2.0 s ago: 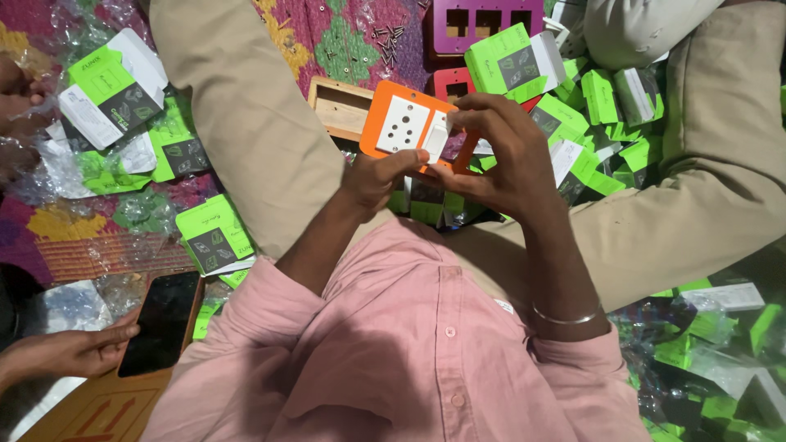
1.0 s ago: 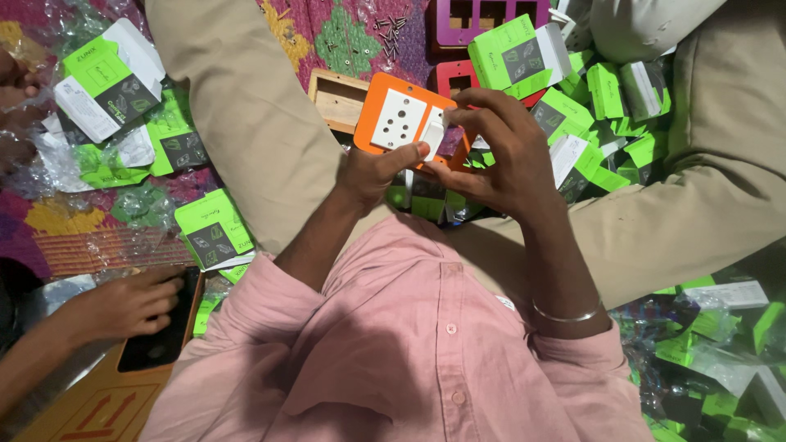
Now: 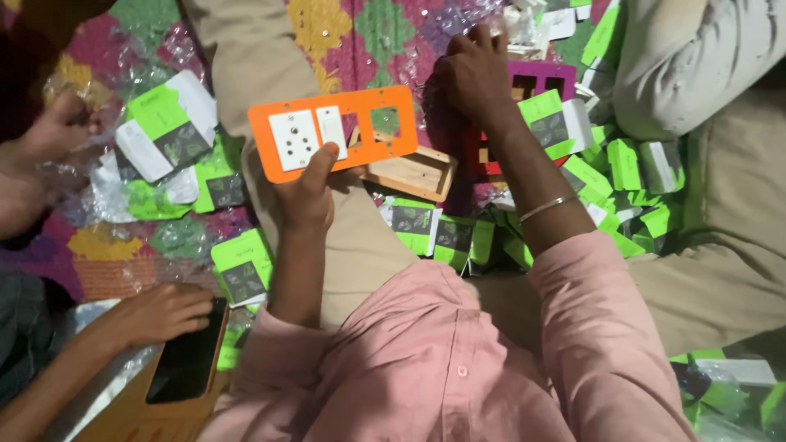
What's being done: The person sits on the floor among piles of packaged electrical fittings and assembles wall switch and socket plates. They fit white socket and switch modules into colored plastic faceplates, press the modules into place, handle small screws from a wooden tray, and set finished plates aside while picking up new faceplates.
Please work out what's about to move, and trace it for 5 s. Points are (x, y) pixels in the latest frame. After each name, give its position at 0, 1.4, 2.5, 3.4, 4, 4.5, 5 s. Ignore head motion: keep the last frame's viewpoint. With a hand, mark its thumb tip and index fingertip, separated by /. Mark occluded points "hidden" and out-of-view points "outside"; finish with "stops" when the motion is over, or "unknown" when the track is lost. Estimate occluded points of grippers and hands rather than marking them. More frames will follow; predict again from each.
orange faceplate with white socket and switch: (334, 133) (454, 194) (464, 200) (464, 204) (460, 205) (452, 202) (452, 204)
left hand: (331, 149)/(305, 120) (450, 205)/(443, 180) (459, 217)/(455, 189) (461, 219)/(460, 189) (456, 218)/(457, 188) (452, 218)/(450, 188) (447, 217)/(449, 186)
right hand: (446, 77)/(440, 74) (471, 193)/(469, 184) (477, 194)/(480, 187) (483, 197)/(491, 193) (479, 199)/(487, 176) (475, 203)/(469, 182) (472, 203)/(468, 186)

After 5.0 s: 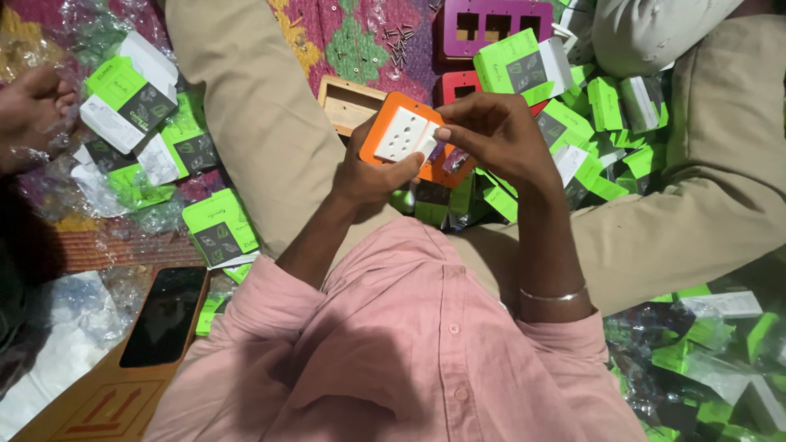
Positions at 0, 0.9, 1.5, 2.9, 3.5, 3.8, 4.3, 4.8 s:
orange faceplate with white socket and switch: (420, 140) (394, 122) (336, 89) (405, 101) (392, 96) (395, 92) (463, 101) (455, 125)
left hand: (418, 156)/(418, 124) (385, 141)/(383, 119) (321, 107)/(303, 84) (392, 119)/(395, 107) (382, 113)/(381, 103) (376, 109)/(377, 93) (435, 226)/(429, 198) (419, 168)/(442, 147)
right hand: (439, 134)/(435, 117) (425, 89)/(426, 91) outside (405, 141)/(404, 126) (379, 151)/(386, 118) (457, 107)/(474, 93) (557, 75)/(528, 96) (546, 81)/(520, 108)

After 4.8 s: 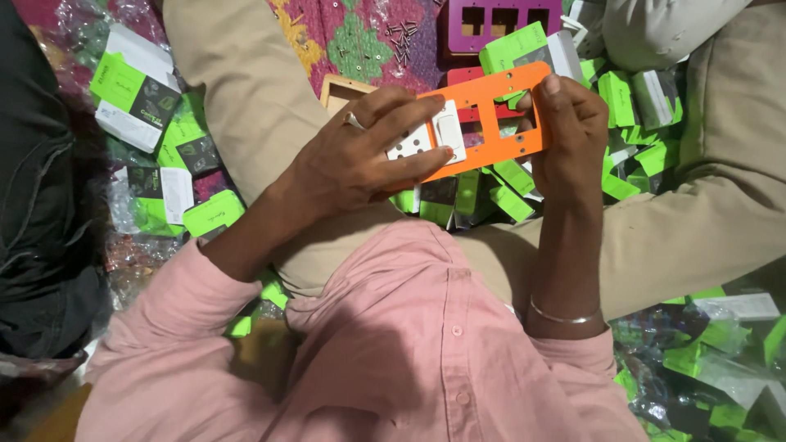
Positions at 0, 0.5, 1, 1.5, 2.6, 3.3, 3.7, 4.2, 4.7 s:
orange faceplate with white socket and switch: (461, 128) (457, 131) (454, 136) (423, 104) outside outside (445, 73) (449, 73) (442, 74)
left hand: (423, 172)/(447, 152) (419, 171)/(450, 153) (411, 183)/(448, 159) (397, 158)/(413, 120) (129, 60)/(146, 25) (246, 62)/(275, 30) (388, 107)/(423, 92) (394, 110)/(427, 95) (397, 100)/(417, 81)
right hand: (555, 80)/(528, 108) (542, 77)/(520, 107) (535, 80)/(515, 105) (522, 15)/(467, 63) (292, 8)/outside (387, 53)/(396, 48) (461, 116)/(461, 105) (462, 113)/(459, 102) (453, 107)/(458, 96)

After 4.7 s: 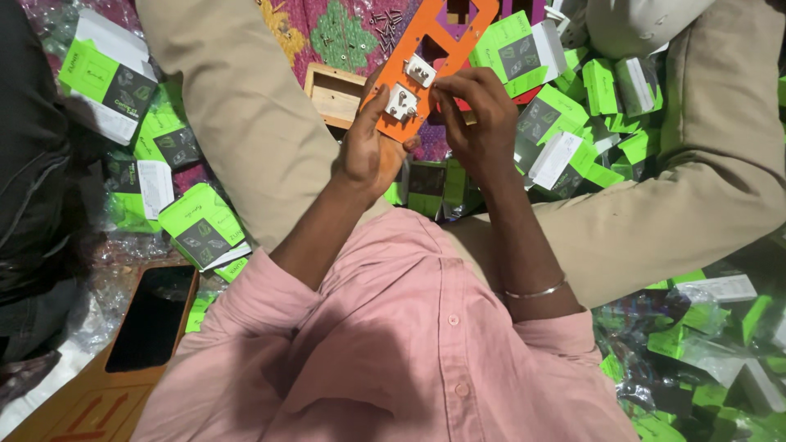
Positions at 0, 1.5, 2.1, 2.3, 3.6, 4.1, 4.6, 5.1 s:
orange faceplate with white socket and switch: (426, 59) (420, 50) (419, 51) (418, 51) (339, 3) outside outside (442, 58)
left hand: (381, 86)/(401, 68) (373, 81)/(396, 67) (371, 82)/(393, 69) (370, 82)/(393, 68) (288, 59)/(314, 37) (44, 58)/(57, 25) (181, 52)/(203, 15) (385, 99)/(405, 69)
right hand: (438, 93)/(442, 82) (429, 100)/(438, 82) (428, 101)/(437, 79) (426, 101)/(431, 84) (399, 79)/(405, 62) outside outside (483, 96)/(487, 85)

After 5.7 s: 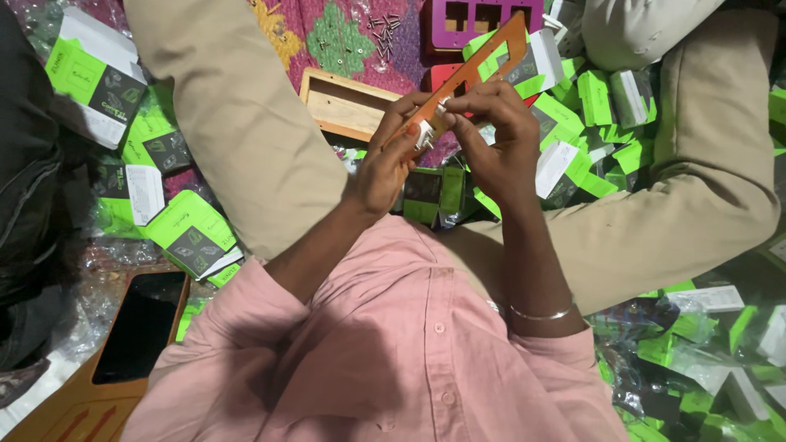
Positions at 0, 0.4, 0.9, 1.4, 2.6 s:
left hand: (413, 124)/(430, 94) (417, 125)/(431, 96) (423, 129)/(433, 95) (425, 131)/(433, 96) (428, 134)/(436, 96)
right hand: (449, 117)/(451, 104) (447, 118)/(450, 100) (447, 121)/(455, 95) (452, 121)/(468, 84) (450, 115)/(482, 79)

